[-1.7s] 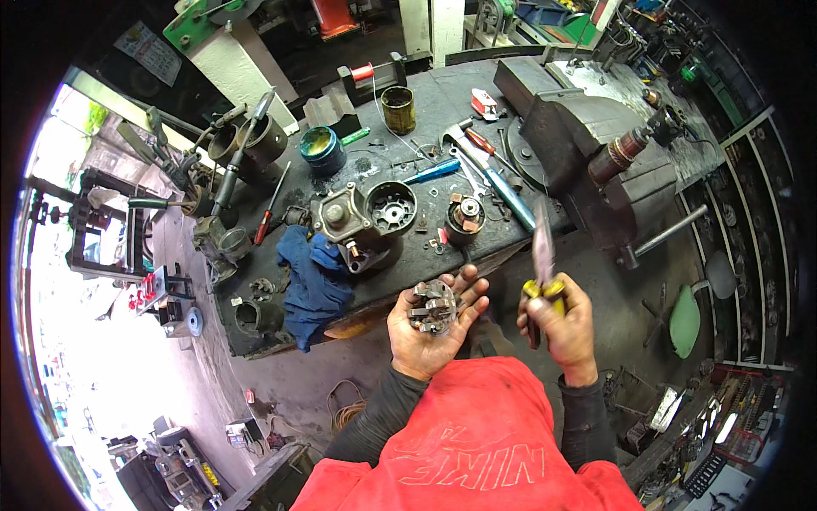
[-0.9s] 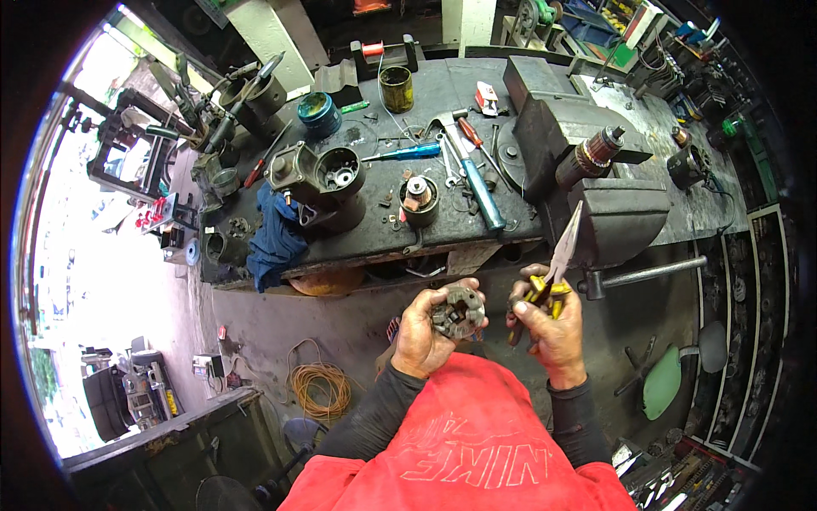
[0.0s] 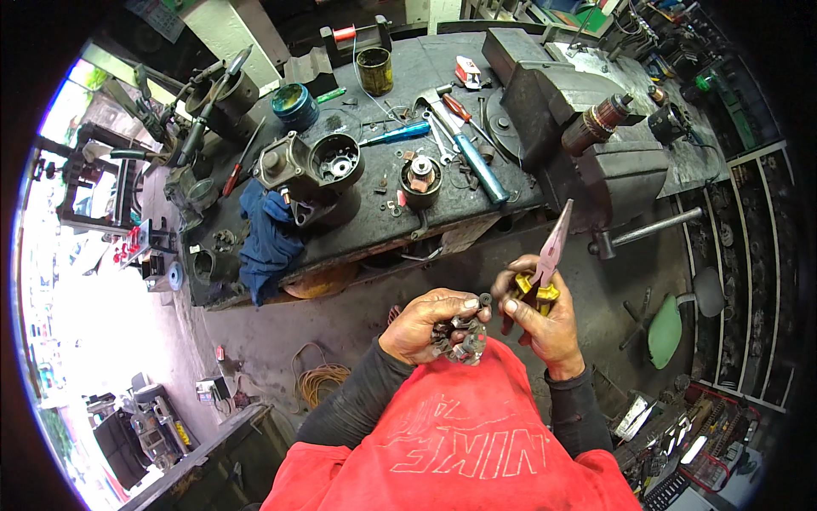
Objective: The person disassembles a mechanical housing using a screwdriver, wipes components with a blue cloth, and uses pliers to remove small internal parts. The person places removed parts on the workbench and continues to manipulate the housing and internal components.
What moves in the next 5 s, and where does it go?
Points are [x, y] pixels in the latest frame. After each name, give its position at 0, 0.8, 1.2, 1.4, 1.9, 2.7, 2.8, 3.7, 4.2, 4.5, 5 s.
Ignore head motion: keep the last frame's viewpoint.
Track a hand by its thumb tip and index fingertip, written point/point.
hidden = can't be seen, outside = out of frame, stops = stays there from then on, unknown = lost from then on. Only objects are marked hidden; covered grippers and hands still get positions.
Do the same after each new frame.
yellow-handled needle-nose pliers: [543, 275] [534, 293] [550, 307] [555, 303] [536, 318] [524, 316] [522, 316] [563, 313] [509, 293] [524, 285] [511, 346]
round metal brush holder: [460, 339] [471, 348] [471, 354] [471, 338] [474, 338] [470, 338] [475, 335] [525, 321] [482, 319] [446, 302] [426, 303]
left hand: [471, 300]/[482, 318] [487, 309]/[496, 330] [487, 310]/[498, 335] [482, 299]/[495, 318] [479, 298]/[481, 316] [475, 301]/[477, 315] [472, 297]/[476, 310] [459, 187]/[454, 178] [475, 284]/[503, 278] [435, 274]/[464, 272] [415, 276]/[440, 280]
right hand: [507, 302]/[511, 275] [499, 321]/[499, 303] [510, 331]/[507, 310] [516, 328]/[513, 307] [498, 343]/[496, 323] [492, 338]/[494, 318] [494, 331]/[492, 318] [554, 318]/[540, 312] [494, 305]/[485, 294] [516, 328]/[517, 268] [521, 379]/[538, 363]

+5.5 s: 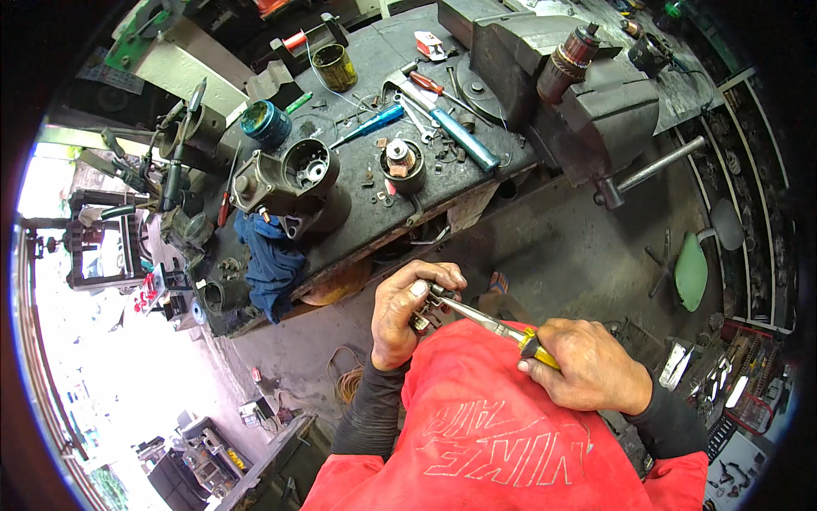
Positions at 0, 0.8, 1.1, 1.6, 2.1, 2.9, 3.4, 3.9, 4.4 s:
yellow-handled needle-nose pliers: [511, 333] [511, 336] [515, 338] [509, 340] [507, 332] [502, 320] [498, 322] stops
round metal brush holder: [428, 308] [442, 309] [441, 308] [431, 325] [440, 314] hidden hidden hidden hidden
left hand: [419, 290]/[448, 284] [453, 300]/[463, 302] [454, 300]/[462, 304] [451, 306]/[460, 314] [459, 293]/[474, 303] [454, 279]/[455, 282] [448, 274]/[450, 283] [447, 275]/[450, 286] [445, 281]/[449, 291]
right hand: [527, 370]/[548, 355] [522, 368]/[544, 354] [520, 366]/[539, 353] [508, 373]/[513, 362] [515, 370]/[520, 367] [506, 340]/[514, 347] [500, 342]/[508, 351] [500, 342]/[509, 351] [493, 346]/[505, 352]

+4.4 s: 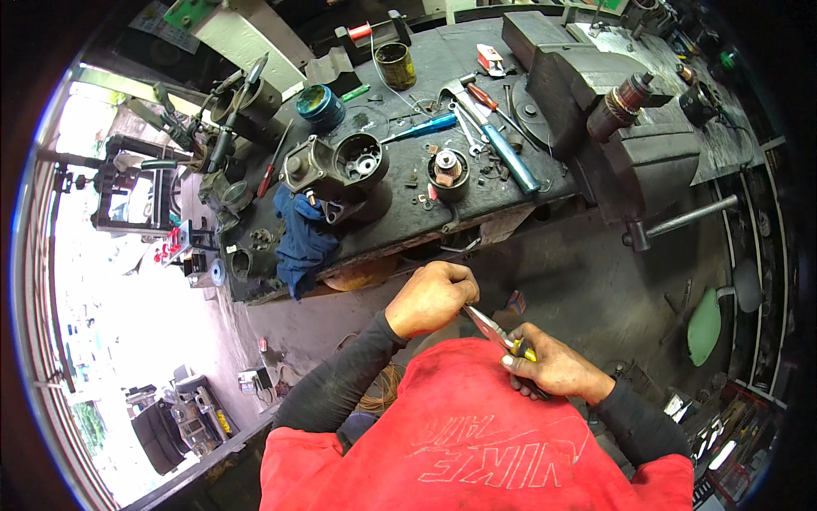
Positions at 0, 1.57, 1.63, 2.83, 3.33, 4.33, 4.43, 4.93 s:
yellow-handled needle-nose pliers: [507, 342] [535, 321] [540, 324] [466, 354] [475, 360] [510, 337] [535, 306] [516, 199]
round metal brush holder: hidden [429, 245] [415, 240] [402, 263] [409, 283] [400, 253] [400, 254] [406, 309]
left hand: [469, 291]/[471, 301] [461, 265]/[446, 221] [451, 263]/[434, 218] [387, 315]/[439, 245] [425, 346]/[447, 272] [360, 243]/[418, 221] [353, 223]/[405, 217] [386, 289]/[401, 278]
right hand: [502, 361]/[511, 368] [544, 361]/[551, 343] [541, 359]/[544, 344] [499, 393]/[483, 411] [512, 396]/[495, 417] [509, 379]/[513, 364] [526, 348]/[537, 312] [502, 209]/[512, 210]

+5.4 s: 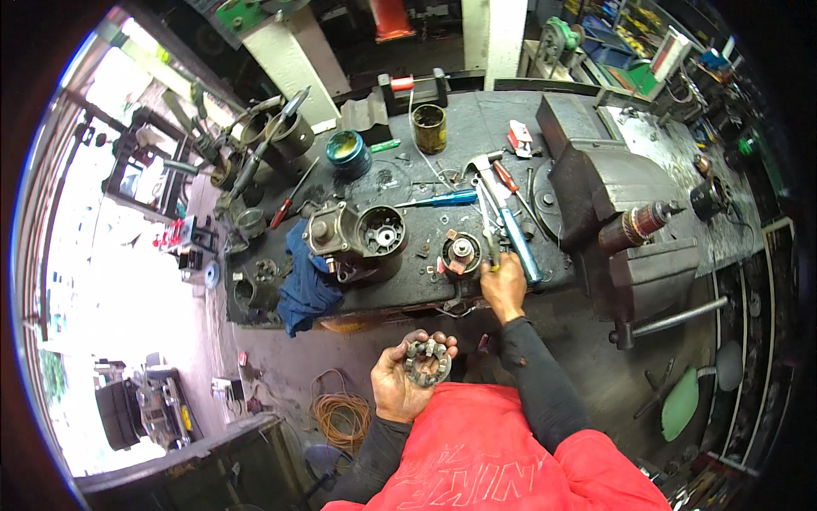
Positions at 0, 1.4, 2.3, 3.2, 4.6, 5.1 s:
yellow-handled needle-nose pliers: [493, 253] [481, 359] [487, 336] [506, 385] [465, 379] [465, 387]
round metal brush holder: [428, 362] [425, 348] [430, 344] [402, 333] [414, 340] [404, 350]
left hand: [402, 347]/[423, 338] [421, 311]/[439, 318] [426, 311]/[443, 316] [381, 311]/[414, 309] [418, 330]/[430, 339] [417, 330]/[428, 346]
right hand: [485, 264]/[496, 264] [449, 357]/[449, 335] [450, 349]/[455, 327] [496, 413]/[519, 405] [464, 404]/[489, 410] [459, 415]/[469, 421]

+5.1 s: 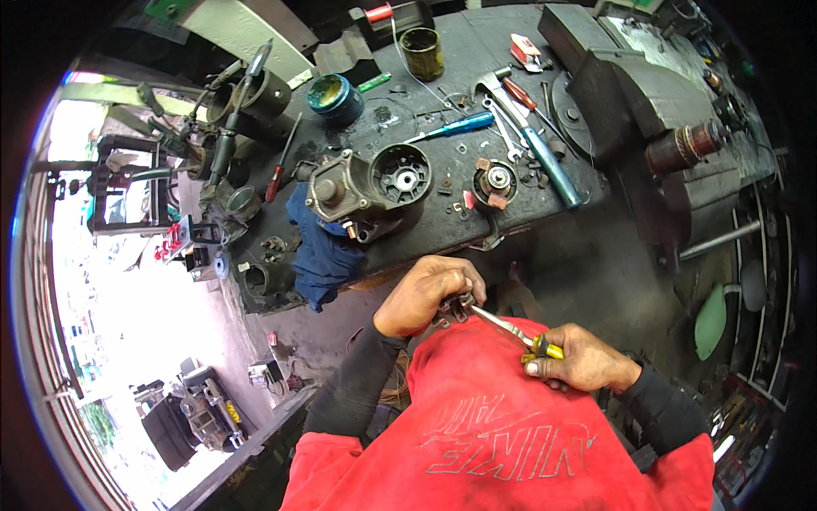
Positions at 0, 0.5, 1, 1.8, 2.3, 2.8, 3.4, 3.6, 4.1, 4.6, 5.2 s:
yellow-handled needle-nose pliers: [525, 337] [525, 332] [524, 327] [526, 324] [533, 325] [544, 309] [511, 290] [505, 296] [514, 330] [511, 335] [508, 343]
round metal brush holder: [453, 309] [465, 298] [477, 285] [476, 284] [485, 277] [474, 265] [457, 246] [457, 250] [450, 237] [456, 256] [453, 262]
left hand: [465, 284]/[479, 299] [480, 274]/[492, 291] [488, 260]/[503, 278] [488, 255]/[496, 275] [503, 252]/[514, 270] [505, 240]/[526, 227] [428, 233]/[476, 216] [432, 235]/[473, 215] [425, 247]/[471, 205] [477, 303]/[483, 232] [492, 307]/[481, 246]
right hand: [524, 370]/[533, 374] [538, 361]/[531, 368] [544, 354]/[526, 364] [525, 348]/[530, 362] [552, 355]/[534, 363] [573, 327]/[552, 341] [508, 329]/[500, 325] [502, 333]/[497, 334] [543, 381]/[524, 396] [550, 382]/[534, 406] [540, 380]/[531, 405]

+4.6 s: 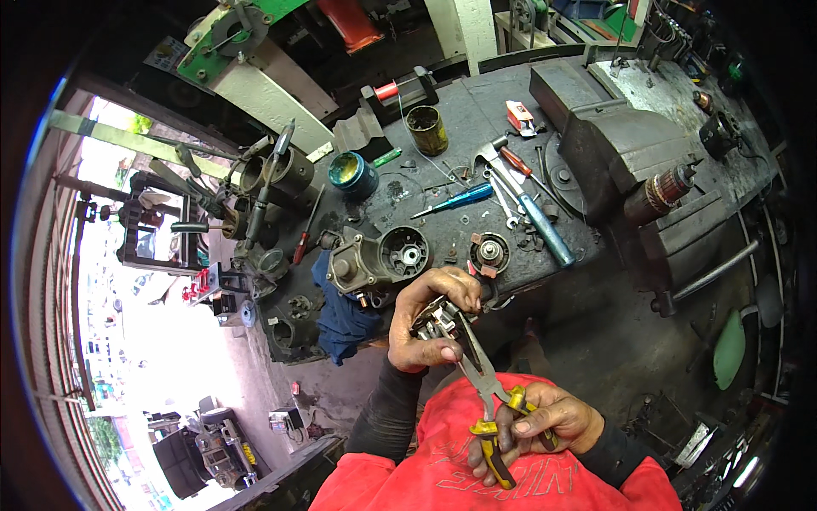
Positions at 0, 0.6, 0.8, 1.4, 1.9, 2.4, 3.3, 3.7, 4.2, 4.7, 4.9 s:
yellow-handled needle-nose pliers: [489, 386] [489, 393] [487, 393] [558, 334] [524, 353] [573, 314] [557, 254] [511, 228] [515, 219] [545, 262] [540, 275]
round metal brush holder: [438, 323] [436, 328] [432, 331] [433, 348] [437, 364] [443, 356] [451, 358] [453, 356] [461, 351] [501, 333] [503, 336]
left hand: [452, 359]/[463, 303] [465, 363]/[461, 314] [461, 363]/[457, 317] [454, 384]/[470, 327] [454, 400]/[470, 358] [414, 320]/[485, 330] [427, 336]/[459, 320] [427, 351]/[446, 331] [432, 342]/[460, 322] [510, 311]/[519, 310] [516, 320]/[524, 317]
right hand: [523, 425]/[509, 445] [516, 424]/[509, 445] [511, 424]/[504, 444] [613, 342]/[618, 310] [580, 351]/[588, 321] [609, 343]/[605, 301] [550, 278]/[556, 261] [527, 249]/[522, 233] [527, 237]/[524, 222] [530, 296]/[529, 274] [523, 311]/[523, 290]

